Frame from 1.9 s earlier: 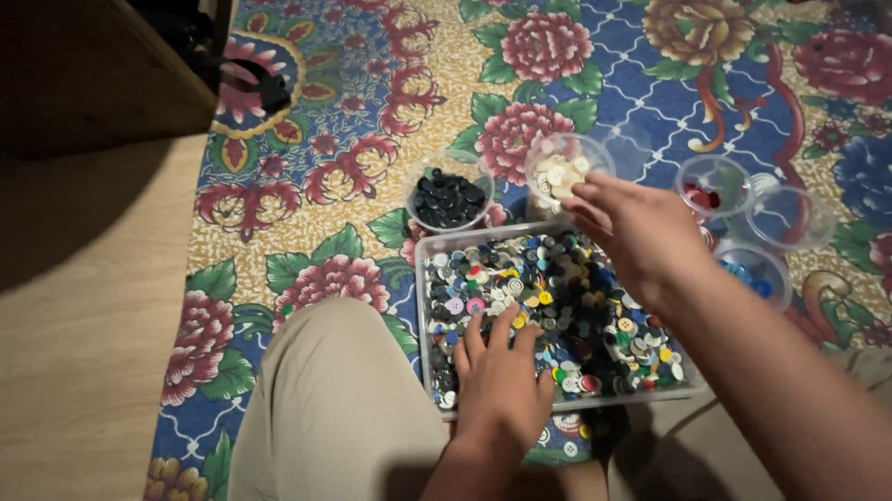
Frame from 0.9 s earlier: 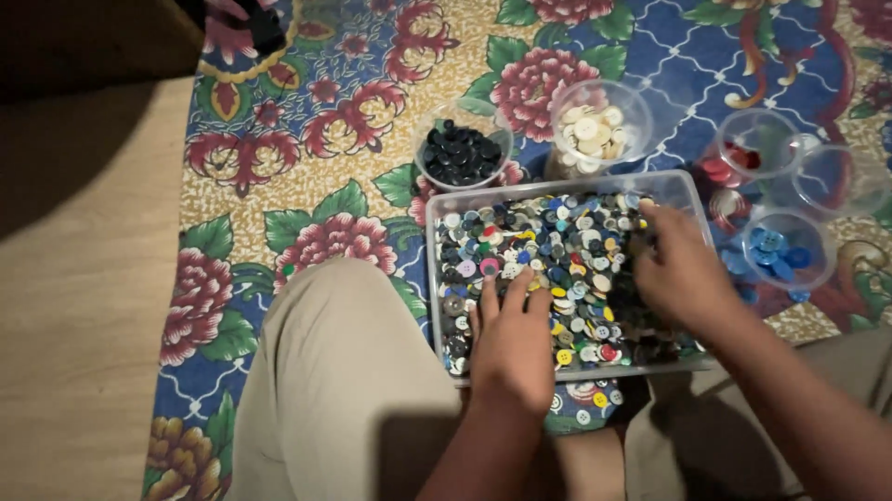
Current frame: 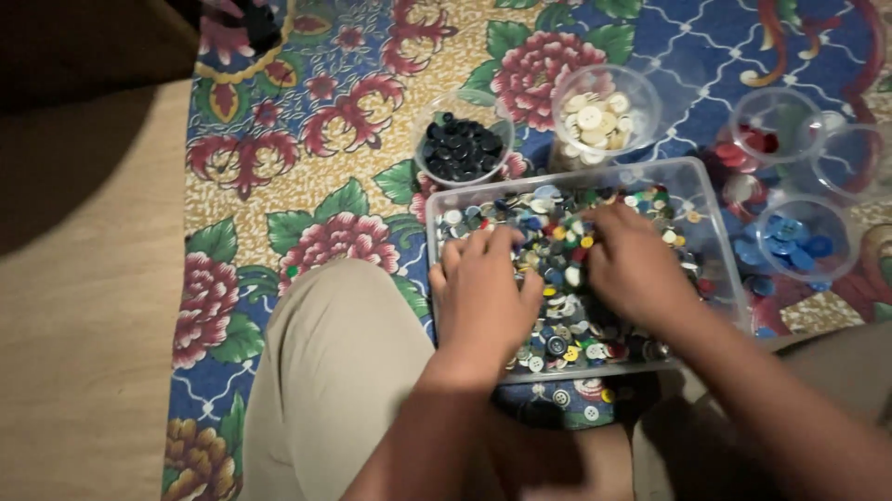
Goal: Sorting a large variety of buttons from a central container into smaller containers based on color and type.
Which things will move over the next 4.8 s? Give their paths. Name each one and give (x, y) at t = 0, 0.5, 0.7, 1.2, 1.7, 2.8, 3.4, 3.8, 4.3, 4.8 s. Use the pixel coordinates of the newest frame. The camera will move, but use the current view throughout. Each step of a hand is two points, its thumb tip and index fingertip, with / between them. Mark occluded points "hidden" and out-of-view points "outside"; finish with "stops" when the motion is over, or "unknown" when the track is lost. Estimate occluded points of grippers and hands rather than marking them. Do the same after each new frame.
handful of cream buttons: hidden hidden hidden hidden hidden hidden (623, 299) (608, 314) (639, 287) (665, 272)
left hand: (530, 277)/(520, 247) (561, 294)/(584, 257) (570, 322)/(579, 298) (581, 320)/(596, 301) (549, 345)/(548, 373) (568, 324)/(578, 324) (592, 323)/(596, 316) (593, 319)/(604, 305) (598, 305)/(592, 278) (572, 322)/(573, 285)
right hand: (603, 252)/(583, 220) (657, 326)/(626, 277) (715, 325)/(657, 288) (668, 301)/(628, 276) (666, 342)/(627, 343) (625, 356)/(624, 324) (624, 307)/(626, 309) (617, 311)/(586, 296) (652, 290)/(626, 260) (685, 264)/(662, 251)

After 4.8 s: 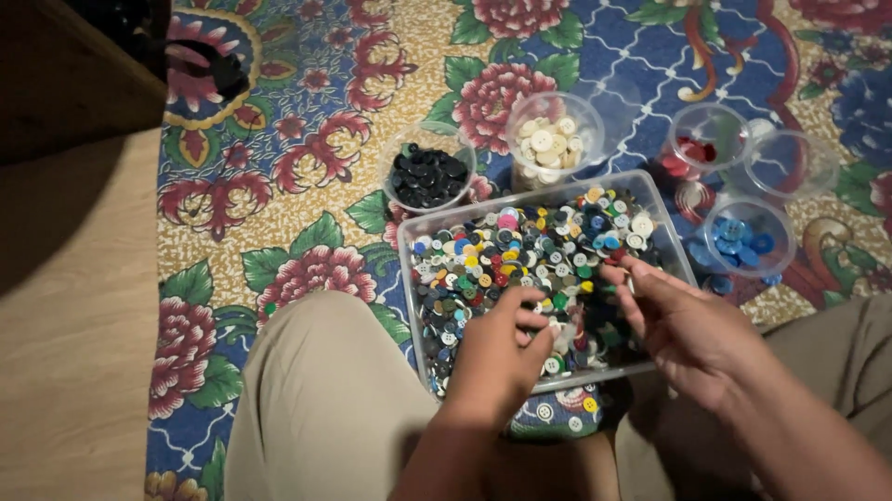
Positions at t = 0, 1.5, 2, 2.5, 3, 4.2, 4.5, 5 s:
handful of cream buttons: (629, 283) hidden hidden hidden hidden (631, 295) (623, 304) (596, 326)
left hand: (546, 337)/(544, 301) (508, 320)/(511, 299) (510, 329)/(509, 292) (517, 340)/(515, 301) (633, 276)/(632, 267) (608, 289)/(594, 287) (593, 290)/(591, 289) (562, 293)/(563, 291)
right hand: (645, 274)/(624, 263) (655, 313)/(655, 282) (644, 305)/(642, 282) (633, 314)/(634, 289) (628, 319)/(629, 302) (652, 304)/(634, 281) (654, 308)/(624, 291) (616, 303)/(582, 298)

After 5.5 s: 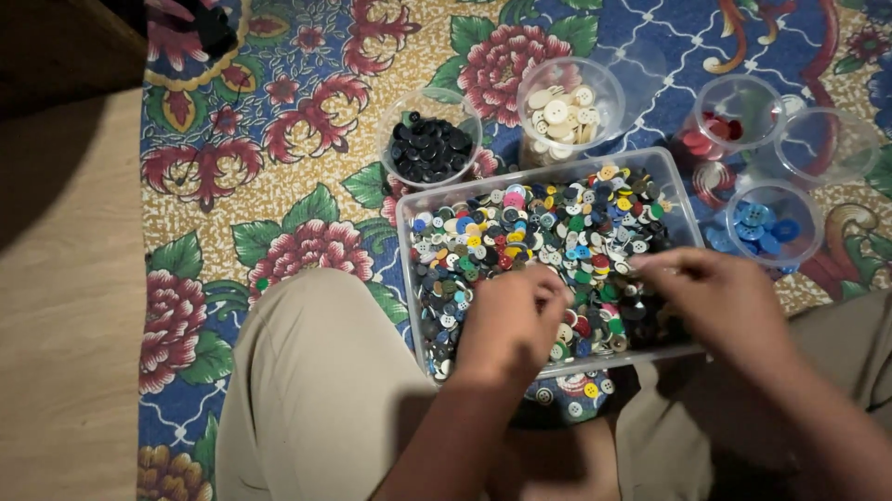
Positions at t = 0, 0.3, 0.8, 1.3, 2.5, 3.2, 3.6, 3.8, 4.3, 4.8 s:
handful of cream buttons: hidden hidden hidden hidden (656, 279) (589, 118) hidden hidden hidden hidden
left hand: (559, 301)/(567, 303) (564, 340)/(574, 321) (570, 350)/(578, 329) (552, 348)/(561, 328) (545, 336)/(555, 306) (528, 311)/(512, 243) (522, 311)/(496, 244) (518, 316)/(481, 250) (540, 288)/(509, 242) (634, 274)/(576, 224)
right hand: (647, 274)/(641, 272) (600, 303)/(601, 273) (641, 314)/(653, 321) (666, 316)/(687, 325) (673, 259)/(654, 234) (734, 30)/(600, 98) (730, 142)/(668, 136) (630, 272)/(631, 247) (652, 304)/(623, 266) (614, 350)/(613, 347)

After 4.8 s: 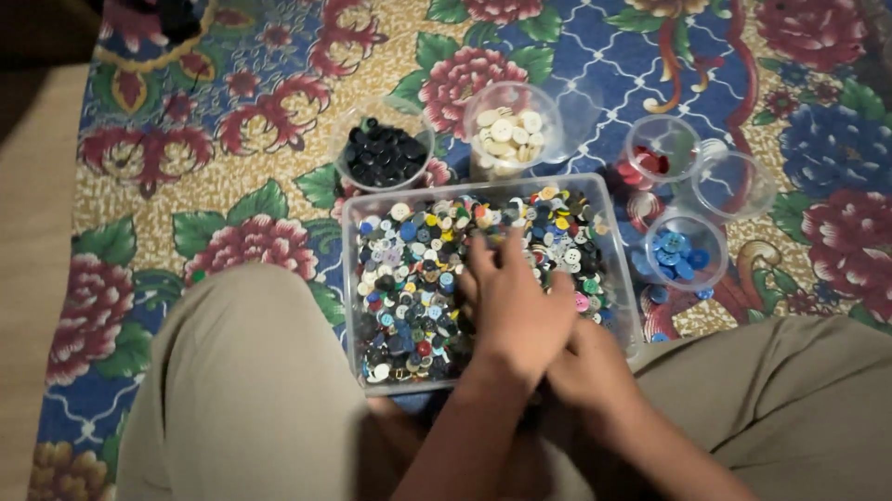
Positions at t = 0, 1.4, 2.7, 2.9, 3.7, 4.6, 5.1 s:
left hand: (561, 279)/(516, 231) (410, 277)/(409, 270) (419, 300)/(403, 287) (416, 311)/(405, 299) (429, 312)/(417, 319) (474, 267)/(484, 257) (458, 277)/(457, 267)
right hand: (541, 351)/(542, 349) (482, 257)/(463, 250) (400, 257)/(401, 241) (398, 270)/(400, 264) (446, 286)/(459, 276) (570, 252)/(545, 239) (627, 149)/(593, 141)

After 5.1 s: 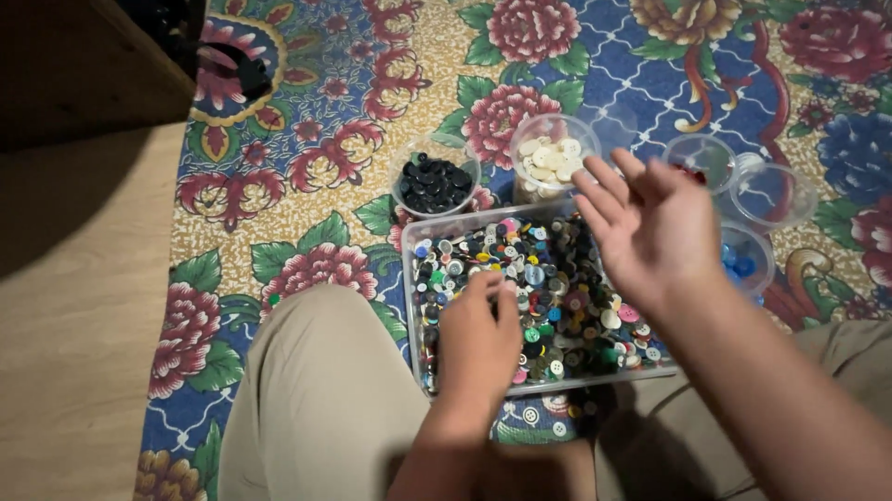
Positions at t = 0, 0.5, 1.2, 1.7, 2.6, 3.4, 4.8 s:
left hand: (502, 286)/(501, 279) (504, 343)/(503, 276) (499, 339)/(505, 296) (573, 351)/(591, 331) (530, 343)/(530, 323) (507, 314)/(501, 281) (561, 340)/(567, 322)
right hand: (659, 158)/(626, 155) (538, 315)/(522, 277) (615, 288)/(629, 272) (664, 270)/(638, 272) (639, 278)/(634, 271) (576, 303)/(581, 256) (616, 328)/(606, 307)

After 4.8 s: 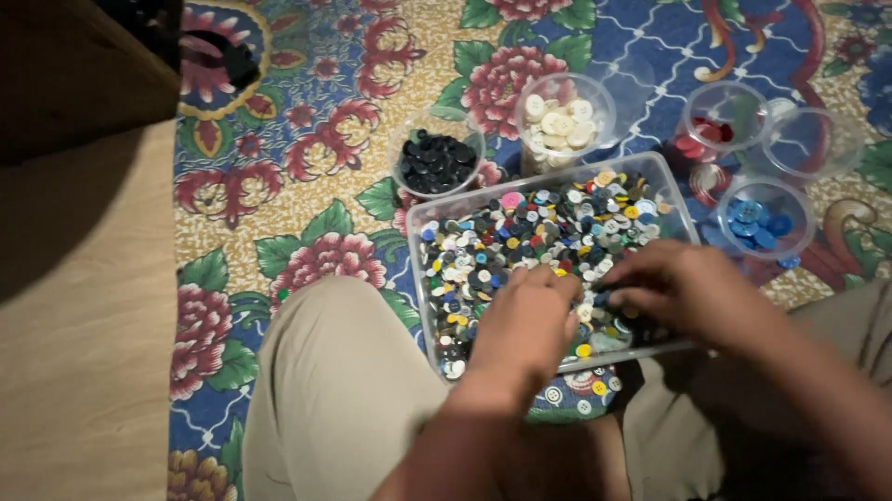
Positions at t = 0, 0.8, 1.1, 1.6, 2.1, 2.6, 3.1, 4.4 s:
left hand: (567, 321)/(572, 302) (568, 316)/(568, 302) (542, 319)/(536, 316) (556, 313)/(547, 308) (587, 300)/(581, 303) (616, 250)/(614, 230) (608, 276)/(603, 248) (538, 314)/(497, 280)
right hand: (626, 304)/(613, 283) (622, 302)/(620, 273) (629, 291)/(620, 273) (638, 286)/(641, 282) (656, 271)/(615, 267) (682, 274)/(636, 256) (802, 237)/(795, 233) (583, 311)/(584, 260)

